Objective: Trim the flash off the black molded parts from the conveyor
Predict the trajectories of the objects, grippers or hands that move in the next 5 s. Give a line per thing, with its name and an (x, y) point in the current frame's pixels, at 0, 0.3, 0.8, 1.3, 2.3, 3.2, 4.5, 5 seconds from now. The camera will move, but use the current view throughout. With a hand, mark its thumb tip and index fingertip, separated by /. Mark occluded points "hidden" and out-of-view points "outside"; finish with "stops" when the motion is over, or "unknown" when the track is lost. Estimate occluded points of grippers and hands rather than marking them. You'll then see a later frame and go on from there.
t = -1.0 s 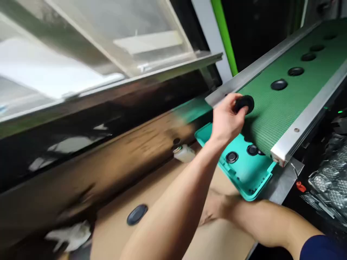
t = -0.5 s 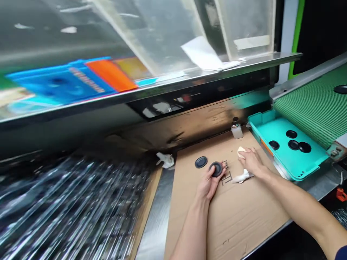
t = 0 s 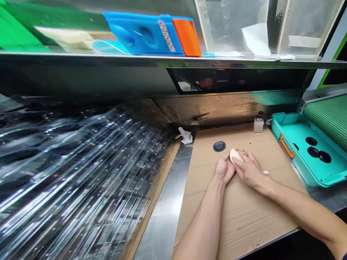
black round molded part: (238, 155) (240, 154) (237, 158) (236, 159) (237, 160) (237, 161) (238, 163) (243, 169)
cream half-round sponge: (235, 155) (238, 159) (244, 158) (244, 153) (246, 169) (251, 148) (264, 154) (264, 154)
white cloth-wrapped trimming knife: (266, 173) (266, 173) (266, 173) (266, 173) (266, 173) (266, 173) (247, 164) (246, 164)
left hand: (231, 151)/(238, 149) (233, 151)/(237, 150) (233, 150)/(242, 149) (231, 152)/(241, 150) (232, 152)/(242, 151) (229, 153)/(239, 151) (235, 157)/(243, 157) (240, 158)/(248, 164)
right hand: (236, 163)/(231, 157) (239, 162)/(235, 155) (241, 160)/(240, 154) (240, 157)/(240, 155) (241, 164)/(240, 162) (246, 150)/(248, 149) (245, 159)/(245, 164) (244, 162)/(245, 165)

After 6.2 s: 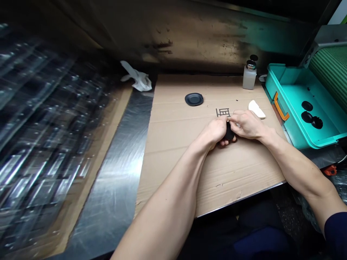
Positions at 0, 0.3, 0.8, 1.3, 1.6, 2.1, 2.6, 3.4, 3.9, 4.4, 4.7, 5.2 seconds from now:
black round molded part: (229, 132) (228, 132) (212, 117) (213, 115) (212, 111) (216, 112) (221, 115) (228, 110) (221, 125) (195, 99) (197, 100) (187, 101)
cream half-round sponge: (256, 109) (256, 109) (256, 109) (256, 109) (256, 109) (225, 105) (246, 101) (254, 102) (254, 103) (257, 103) (261, 104) (259, 101)
white cloth-wrapped trimming knife: (232, 121) (231, 122) (241, 112) (240, 112) (235, 120) (254, 132) stops
left hand: (228, 118)/(235, 128) (229, 117)/(235, 128) (213, 112)/(224, 111) (210, 109)/(224, 109) (203, 101)/(218, 100) (211, 107)/(222, 103) (212, 108)/(221, 105) (239, 118)/(215, 89) (224, 118)/(216, 112) (200, 106)/(193, 87) (203, 109)/(200, 100) (289, 111)/(288, 99)
right hand: (232, 123)/(232, 128) (231, 123)/(232, 127) (236, 109)/(235, 116) (235, 110)/(235, 110) (234, 113)/(237, 118) (225, 117)/(224, 113) (238, 113)/(237, 111) (247, 109)/(248, 105) (248, 109)/(249, 107) (246, 110)/(246, 108) (246, 111)/(246, 108) (244, 113)/(243, 108)

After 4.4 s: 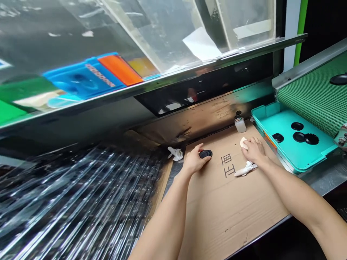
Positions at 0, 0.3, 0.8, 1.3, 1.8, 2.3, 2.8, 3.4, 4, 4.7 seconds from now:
black round molded part: (278, 137) (278, 137) (278, 137) (255, 133) (220, 161) (216, 164) (218, 165) (222, 162) stops
cream half-round sponge: (244, 143) (245, 143) (243, 142) (240, 141) (237, 140) (214, 161) (217, 161) (218, 162) (218, 164) (229, 145)
left hand: (210, 157)/(204, 145) (212, 159)/(210, 152) (278, 135)/(275, 125) (254, 128)/(257, 124) (212, 154)/(222, 152) (212, 155)/(221, 155) (215, 157)/(223, 154) (217, 156)/(225, 154) stops
right hand: (243, 147)/(244, 145) (243, 148)/(244, 145) (242, 151)/(241, 146) (242, 147)/(242, 144) (239, 147)/(238, 142) (222, 166)/(219, 159) (221, 168)/(221, 160) (224, 165)/(229, 160) (224, 163)/(229, 161) (231, 150)/(238, 148)

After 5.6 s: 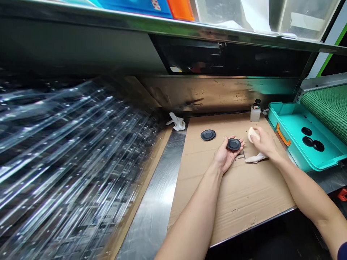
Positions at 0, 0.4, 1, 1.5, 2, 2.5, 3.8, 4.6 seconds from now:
cream half-round sponge: (252, 134) (268, 138) stops
white cloth-wrapped trimming knife: (256, 158) (249, 154) (259, 106) (258, 106) (258, 106) (239, 142) (240, 148) (239, 142)
right hand: (252, 137)/(252, 130) (250, 156)/(251, 157) (262, 106)/(258, 106) (261, 106)/(258, 105) (262, 106)/(259, 104) (241, 142)/(236, 139) (238, 151)/(237, 150) (236, 147)/(234, 147)

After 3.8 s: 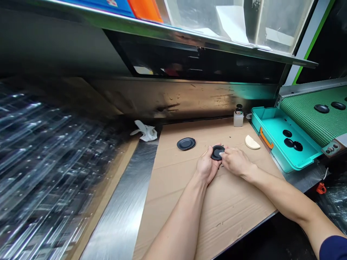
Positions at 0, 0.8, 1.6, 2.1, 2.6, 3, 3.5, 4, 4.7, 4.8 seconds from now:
cream half-round sponge: (252, 142) (252, 142) (252, 142) (252, 142) (252, 142) (252, 142) (233, 140) (219, 146) (228, 143) (223, 154)
white cloth-wrapped trimming knife: (223, 155) (222, 148) (222, 147) (216, 148) (222, 149) (227, 150) (248, 159) stops
right hand: (221, 157)/(220, 156) (219, 153)/(217, 153) (219, 156)/(219, 156) (213, 156)/(212, 158) (215, 154)/(214, 154) (225, 150)/(225, 154) (228, 148)/(228, 145) (215, 156)/(213, 152) (225, 148)/(227, 138) (220, 156)/(220, 148)

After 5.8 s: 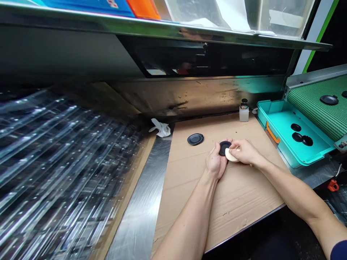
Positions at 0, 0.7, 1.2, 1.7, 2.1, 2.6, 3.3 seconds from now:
black round molded part: (224, 148) (224, 147) (222, 146) (216, 151) (223, 152) (230, 159) (229, 157)
cream half-round sponge: (232, 155) (245, 135) (243, 136) (250, 139) (254, 141) stops
white cloth-wrapped trimming knife: (252, 154) (252, 154) (252, 154) (242, 153) (231, 147) (233, 149) (235, 150)
left hand: (218, 141)/(226, 140) (215, 141)/(226, 138) (216, 143)/(223, 136) (204, 143)/(222, 143) (211, 141)/(230, 145) (225, 139)/(236, 155) (222, 139)/(237, 154)
right hand: (231, 150)/(229, 150) (241, 131)/(243, 132) (242, 132)/(243, 132) (240, 143)/(244, 144) (231, 146)/(229, 149) (231, 151)/(233, 155) (232, 151)/(228, 154)

